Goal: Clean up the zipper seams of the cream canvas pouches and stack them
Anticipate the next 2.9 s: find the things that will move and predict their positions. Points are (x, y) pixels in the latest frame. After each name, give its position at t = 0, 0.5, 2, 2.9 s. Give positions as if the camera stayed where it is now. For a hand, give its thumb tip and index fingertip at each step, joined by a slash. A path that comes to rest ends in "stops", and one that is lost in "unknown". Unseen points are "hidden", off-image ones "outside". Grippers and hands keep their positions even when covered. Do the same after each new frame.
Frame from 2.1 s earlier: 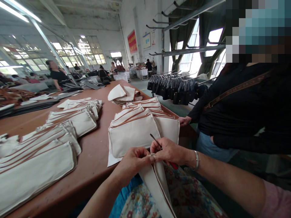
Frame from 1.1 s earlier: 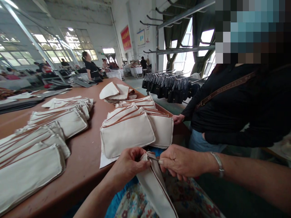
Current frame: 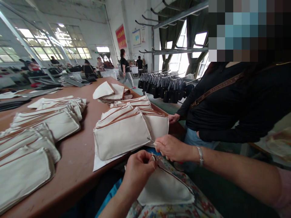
red-handled metal seam tool: (158, 145) (147, 147) (158, 173) (153, 149)
cream canvas zipper pouch: (163, 187) (146, 195) (146, 203) (152, 196)
left hand: (158, 163)/(153, 166) (140, 160)/(141, 164) (143, 163)/(142, 170) (134, 160)/(139, 174)
right hand: (155, 149)/(159, 157) (142, 160)/(135, 156) (150, 168)/(146, 172) (145, 165)/(149, 166)

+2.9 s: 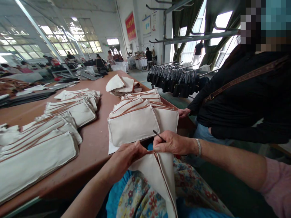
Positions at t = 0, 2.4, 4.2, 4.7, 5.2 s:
red-handled metal seam tool: (162, 139) (143, 157) hidden hidden (155, 146)
cream canvas zipper pouch: (160, 179) (152, 184) hidden hidden hidden
left hand: (144, 146)/(149, 159) (131, 177)/(127, 175) (142, 153)/(139, 156) unknown
right hand: (154, 152)/(158, 154) (139, 192)/(138, 171) unknown

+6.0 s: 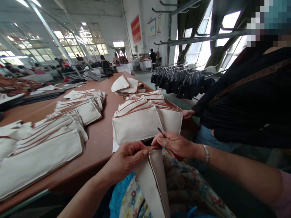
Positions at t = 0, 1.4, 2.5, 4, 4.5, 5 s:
red-handled metal seam tool: (167, 141) (167, 131) (171, 138) (166, 131) (149, 93) (139, 71)
cream canvas zipper pouch: (154, 180) (158, 158) (166, 176) (159, 170) (116, 159) (118, 72)
right hand: (157, 141)/(154, 148) (158, 142)/(156, 142) (160, 145)/(157, 148) (158, 143)/(161, 145) (114, 165)/(119, 159) (131, 69)/(132, 71)

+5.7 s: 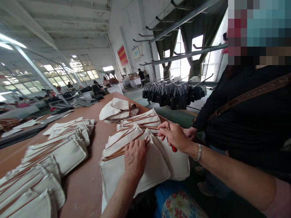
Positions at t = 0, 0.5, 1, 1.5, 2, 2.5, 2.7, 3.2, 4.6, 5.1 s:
red-handled metal seam tool: (171, 136) (149, 142) (144, 152) outside outside outside outside outside outside outside
cream canvas zipper pouch: (135, 168) outside hidden outside outside outside outside outside outside outside
right hand: (160, 129)/(158, 130) (141, 148)/(138, 146) (137, 166)/(132, 160) outside outside outside outside outside outside outside

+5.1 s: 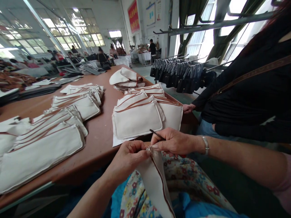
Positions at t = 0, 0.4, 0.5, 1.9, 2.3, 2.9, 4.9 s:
cream canvas zipper pouch: (155, 180) (157, 181) (157, 181) (158, 184) (156, 188) (156, 181) (143, 179)
left hand: (152, 151)/(151, 156) (152, 151)/(152, 156) (153, 150)/(153, 156) (155, 156)/(153, 160) (157, 155)/(151, 164) (156, 157)/(153, 164) unknown
right hand: (153, 149)/(155, 150) (153, 153)/(154, 148) (155, 150)/(155, 148) (157, 152)/(154, 154) (163, 163)/(160, 163) (159, 153)/(163, 155) (151, 149)/(151, 149)

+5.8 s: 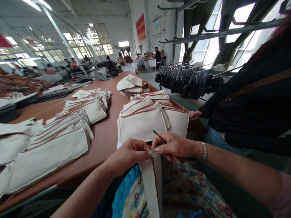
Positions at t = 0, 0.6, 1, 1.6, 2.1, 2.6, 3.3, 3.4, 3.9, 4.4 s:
red-handled metal seam tool: (165, 143) (165, 144) (162, 145) (164, 146) (165, 172) (179, 151) (171, 152) (171, 152) (126, 147) (142, 73)
cream canvas zipper pouch: (152, 183) (155, 186) (156, 188) (158, 192) (160, 195) (161, 197) (166, 196) (165, 197) (133, 172) (116, 66)
left hand: (154, 157)/(153, 159) (157, 154)/(154, 159) (152, 156)/(153, 162) (156, 165)/(157, 167) (159, 165)/(151, 169) (158, 163)/(154, 172) (149, 151)/(153, 169) (150, 151)/(154, 170) unknown
right hand: (154, 152)/(155, 152) (157, 155)/(157, 154) (160, 156)/(159, 155) (156, 161)/(157, 157) (161, 168)/(158, 167) (167, 157)/(164, 160) (160, 166)/(167, 166) (160, 167)/(167, 166) (129, 177)/(126, 158) (128, 64)/(134, 68)

